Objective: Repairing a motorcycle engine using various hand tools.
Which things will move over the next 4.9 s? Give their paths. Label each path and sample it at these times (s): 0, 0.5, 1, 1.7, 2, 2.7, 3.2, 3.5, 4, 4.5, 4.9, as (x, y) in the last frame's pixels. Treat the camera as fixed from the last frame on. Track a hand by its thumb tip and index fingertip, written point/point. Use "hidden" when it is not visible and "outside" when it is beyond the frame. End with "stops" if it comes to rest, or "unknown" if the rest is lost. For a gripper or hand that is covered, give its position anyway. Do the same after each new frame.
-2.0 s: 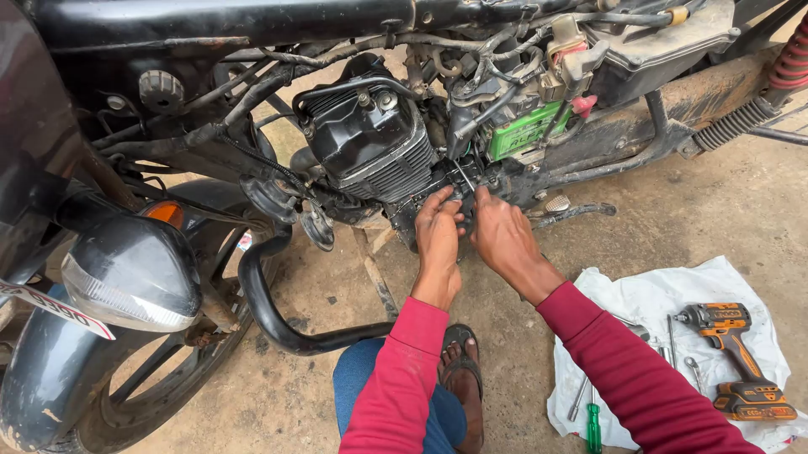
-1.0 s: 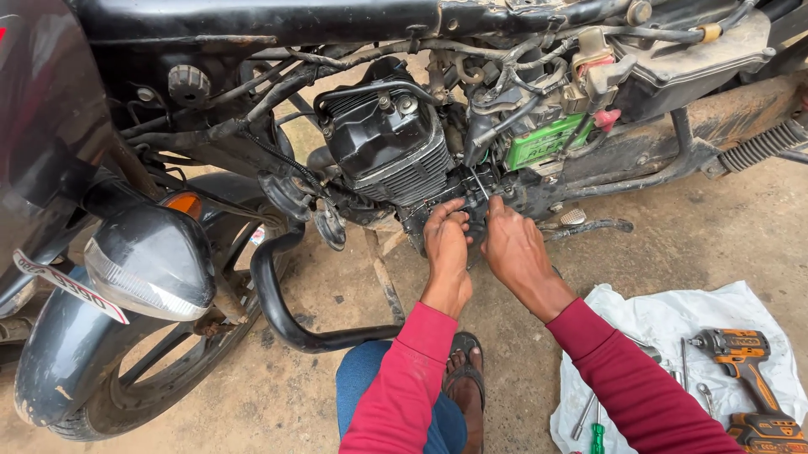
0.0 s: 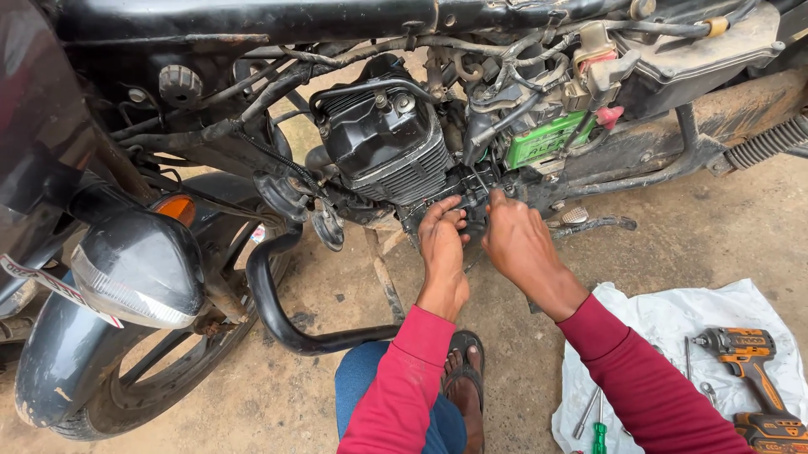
silver ring spanner: (484, 184) (480, 186) (481, 183) (483, 179) (483, 183) (485, 189) (485, 193) (538, 271) (607, 346) (612, 356) (607, 348)
left hand: (457, 214)/(462, 198) (458, 213)/(465, 200) (458, 212)/(464, 200) (457, 210)/(462, 198) (456, 209)/(463, 197) (456, 209)/(462, 198) (462, 211)/(466, 202) (489, 214)/(484, 209) (476, 163)/(471, 173) (464, 160)/(466, 173) (467, 158)/(465, 171)
right hand: (492, 227)/(497, 206) (495, 243)/(502, 197) (473, 202)/(484, 171) (499, 236)/(503, 184) (479, 200)/(489, 188) (492, 194)/(496, 188) (510, 258)/(506, 203) (551, 293)/(537, 270) (640, 374)/(621, 354) (648, 378)/(620, 364) (645, 378)/(622, 356)

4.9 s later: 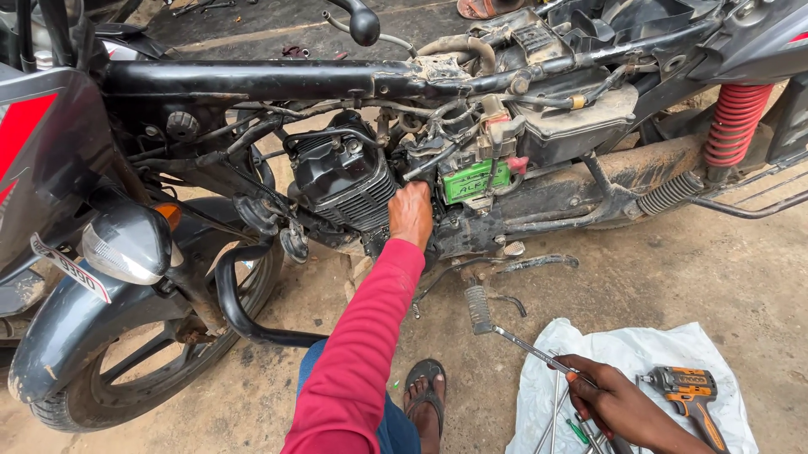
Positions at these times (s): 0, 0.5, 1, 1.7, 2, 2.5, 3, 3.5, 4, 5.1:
silver ring spanner: (540, 354) (552, 350) (550, 362) (554, 361) (560, 359) (565, 361) (563, 367) (467, 251) (438, 210) hidden
left hand: (421, 188)/(421, 199) (421, 190)/(422, 198) (424, 191)/(425, 199) (424, 191)/(424, 200) (425, 190)/(424, 199) (424, 190)/(423, 201) (423, 193)/(423, 202) (432, 239)/(426, 240) (424, 250)/(414, 239) (421, 252)/(404, 247)
right hand: (570, 379)/(556, 363) (573, 367)/(559, 374) (564, 373)/(557, 383) (570, 371)/(561, 382) (579, 373)/(572, 381) (587, 378)/(577, 388) (580, 382)/(573, 392) (480, 272)/(475, 273) (446, 221)/(450, 225) (437, 231)/(442, 207)

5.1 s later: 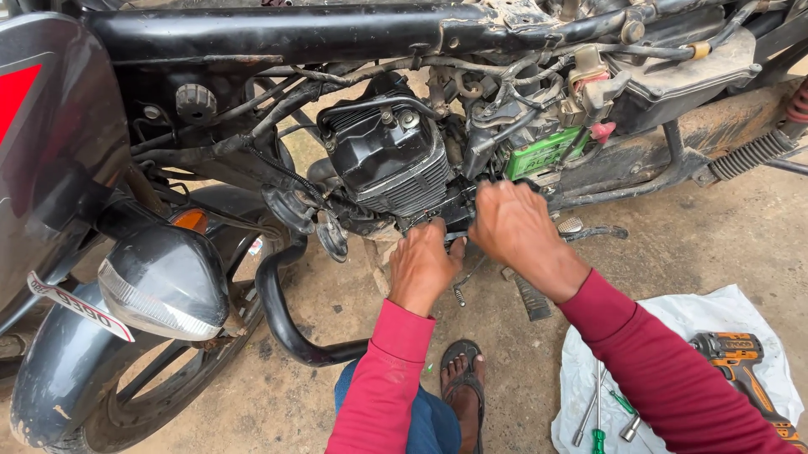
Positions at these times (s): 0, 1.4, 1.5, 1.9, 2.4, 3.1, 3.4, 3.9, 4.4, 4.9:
silver ring spanner: hidden (467, 192) (474, 186) (511, 205) (605, 335) (615, 337) (612, 337) (605, 348) (608, 355) (625, 383)
left hand: (462, 244)/(440, 238) (464, 249)/(452, 247) (467, 249)/(453, 245) (475, 189)/(468, 185) (469, 169)/(471, 183) (462, 170)/(464, 174) (466, 167)/(468, 180) (471, 171)/(466, 168) (472, 170)/(474, 182) (472, 170)/(473, 181)
right hand: (481, 218)/(487, 190) (498, 240)/(491, 194) (511, 239)/(495, 186) (542, 279)/(538, 213) (658, 383)/(616, 335) (657, 371)/(621, 339) (650, 367)/(619, 342) (637, 370)/(614, 357) (638, 375)/(617, 356) (652, 392)/(640, 381)

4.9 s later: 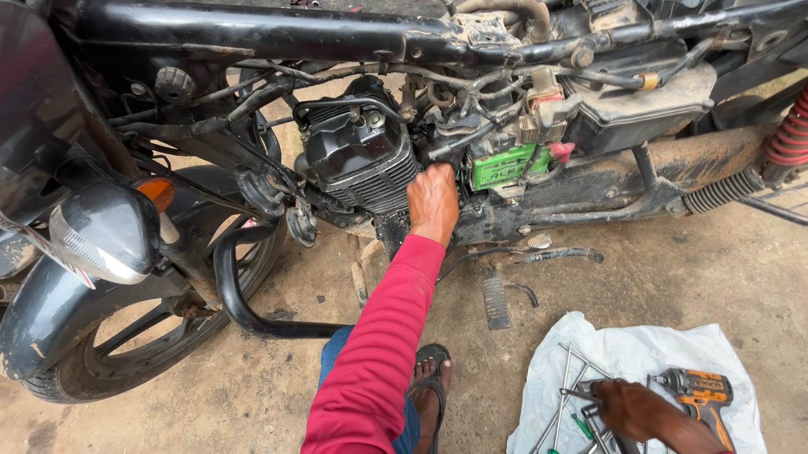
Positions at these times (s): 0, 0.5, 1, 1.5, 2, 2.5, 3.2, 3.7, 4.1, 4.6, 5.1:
silver ring spanner: (583, 395) (690, 439) (670, 433) (610, 375) stops
left hand: (444, 172)/(444, 182) (438, 175)/(434, 174) (431, 176)/(429, 173) (474, 207)/(450, 191) (493, 217)/(481, 208) (438, 224)/(436, 216) (421, 226)/(416, 221) stops
right hand: (607, 406)/(601, 395) (705, 453)/(710, 451) outside (538, 279)/(547, 273) (425, 171)/(423, 164) (431, 167)/(431, 153) (434, 171)/(431, 149) (435, 167)/(431, 147) (435, 168)/(432, 147) (430, 170)/(431, 155) (429, 169)/(430, 153)

